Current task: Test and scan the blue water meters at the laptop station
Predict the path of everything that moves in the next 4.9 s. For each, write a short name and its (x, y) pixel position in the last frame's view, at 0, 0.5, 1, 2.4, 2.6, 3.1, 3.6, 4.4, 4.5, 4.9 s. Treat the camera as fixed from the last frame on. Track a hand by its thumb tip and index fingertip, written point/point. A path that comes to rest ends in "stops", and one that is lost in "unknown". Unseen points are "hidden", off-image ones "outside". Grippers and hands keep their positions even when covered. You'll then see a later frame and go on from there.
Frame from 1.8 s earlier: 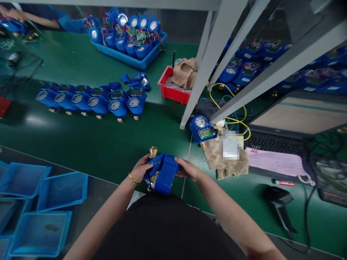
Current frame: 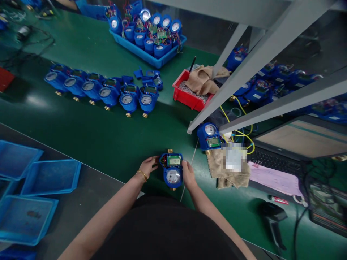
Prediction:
blue water meter: (172, 170) (173, 171) (173, 170) (111, 151) (83, 146) (35, 116) (31, 86) (46, 64) (47, 63) (33, 56)
blue water meter: (55, 77) (55, 77) (55, 77) (55, 77) (55, 77) (55, 77) (54, 82) (42, 61) (39, 58) (39, 58)
blue water meter: (73, 82) (73, 82) (73, 82) (73, 82) (73, 82) (73, 82) (73, 82) (73, 82) (73, 82) (86, 90)
left hand: (161, 157)/(160, 157) (166, 160)/(164, 159) (170, 173)/(163, 160) (101, 167)/(94, 150) (77, 159)/(67, 147) (27, 120)/(14, 114) (25, 88)/(12, 81) (42, 65)/(29, 56) (42, 65)/(29, 56) (31, 59)/(18, 50)
right hand: (184, 158)/(178, 163) (183, 161)/(178, 160) (177, 170)/(175, 165) (101, 157)/(109, 155) (67, 154)/(81, 153) (62, 119)/(75, 123) (54, 87)/(75, 89) (43, 66)/(63, 70) (40, 66)/(61, 70) (71, 92)/(87, 92)

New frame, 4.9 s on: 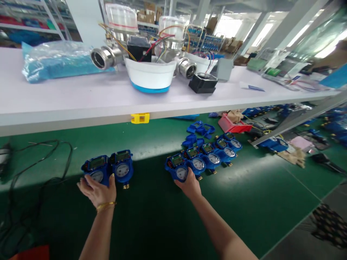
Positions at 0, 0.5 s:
blue water meter: (178, 168) (151, 158)
left hand: (115, 174)/(87, 175) (147, 206)/(139, 195)
right hand: (178, 180)/(190, 167) (149, 171)/(162, 160)

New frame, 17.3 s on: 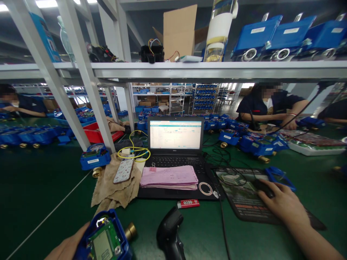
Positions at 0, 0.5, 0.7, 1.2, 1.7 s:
black barcode scanner: (172, 235) (172, 235) (172, 235) (172, 235) (175, 245)
black computer mouse: (264, 188) (265, 189) (265, 189) (280, 204) (280, 204)
right hand: (259, 189)/(261, 180) (259, 190)/(261, 181) (258, 189)/(260, 181) (226, 197)/(230, 197) outside/(177, 236)

